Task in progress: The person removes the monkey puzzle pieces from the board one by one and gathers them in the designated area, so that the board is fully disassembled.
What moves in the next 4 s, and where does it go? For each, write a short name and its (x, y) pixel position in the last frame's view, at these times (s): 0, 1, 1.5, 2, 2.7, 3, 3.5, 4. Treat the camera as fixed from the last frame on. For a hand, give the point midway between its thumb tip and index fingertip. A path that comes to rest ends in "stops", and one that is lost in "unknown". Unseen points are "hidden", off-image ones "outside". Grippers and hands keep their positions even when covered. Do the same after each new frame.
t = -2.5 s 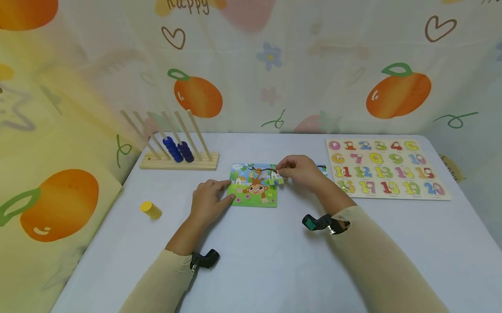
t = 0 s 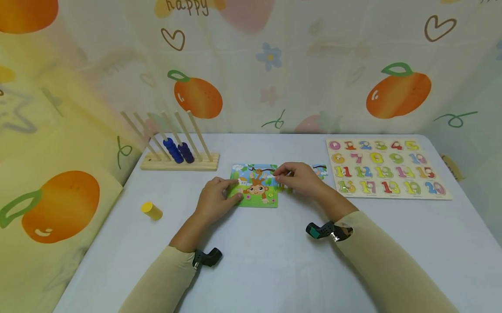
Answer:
right hand: (270, 177) (249, 179) stops

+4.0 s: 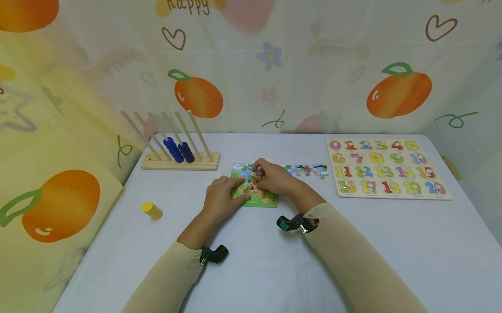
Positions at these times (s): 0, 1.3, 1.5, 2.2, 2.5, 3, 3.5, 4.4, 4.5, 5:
puzzle piece with monkey's head: (255, 181) (260, 183) (266, 183) (287, 184) (298, 186) (304, 187) stops
left hand: (242, 188) (242, 188) (243, 188) (243, 188) (243, 187) (243, 188) (243, 188) (244, 187) (245, 187) (256, 186)
right hand: (250, 177) (256, 170) (260, 170) (282, 172) (291, 174) (298, 178) (298, 179) (297, 178) (296, 177) (278, 176)

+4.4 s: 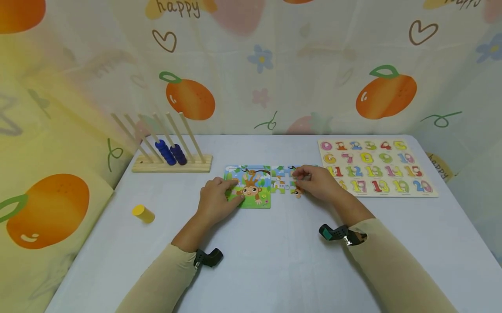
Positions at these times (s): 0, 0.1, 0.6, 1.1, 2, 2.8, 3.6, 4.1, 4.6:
puzzle piece with monkey's ear and bushes: (264, 186) (264, 186) (264, 186) (264, 186) (260, 185) (261, 183) (261, 181) (272, 184) (288, 184)
left hand: (237, 189) (238, 188) (249, 188) stops
right hand: (289, 179) (288, 177) (270, 177) (254, 178) (251, 184) (253, 183) (253, 179) (264, 177) (280, 178)

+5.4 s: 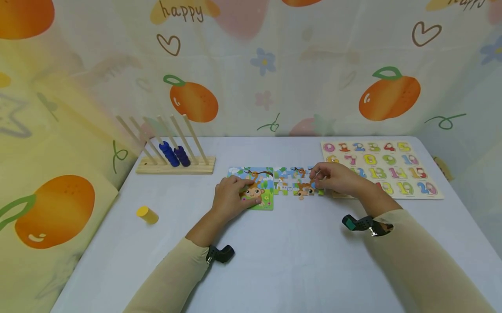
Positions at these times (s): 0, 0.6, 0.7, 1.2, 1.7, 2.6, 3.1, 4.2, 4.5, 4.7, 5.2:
left hand: (252, 191) (252, 191) (252, 191) (252, 191) (251, 192) (241, 189) (228, 195) stops
right hand: (307, 181) (309, 184) (309, 184) (309, 185) (306, 183) (306, 189) (284, 181) (231, 187) (232, 191) stops

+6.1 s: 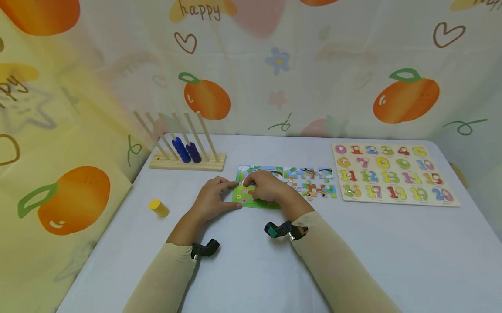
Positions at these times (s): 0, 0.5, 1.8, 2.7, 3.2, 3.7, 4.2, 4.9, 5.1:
green corner puzzle piece with flowers: (241, 196) (240, 195) (243, 193) (266, 191) (282, 196) (289, 203) stops
right hand: (244, 191) (243, 191) (241, 185) (264, 182) (281, 188) (287, 196) stops

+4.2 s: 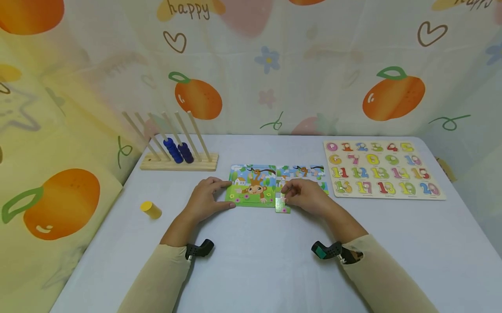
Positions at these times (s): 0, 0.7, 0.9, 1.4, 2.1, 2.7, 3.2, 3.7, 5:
left hand: (229, 194) (228, 194) (229, 194) (238, 191) stops
right hand: (279, 197) (279, 197) (279, 193) (266, 186) (245, 187) (249, 194) (251, 193) (251, 193) (248, 186)

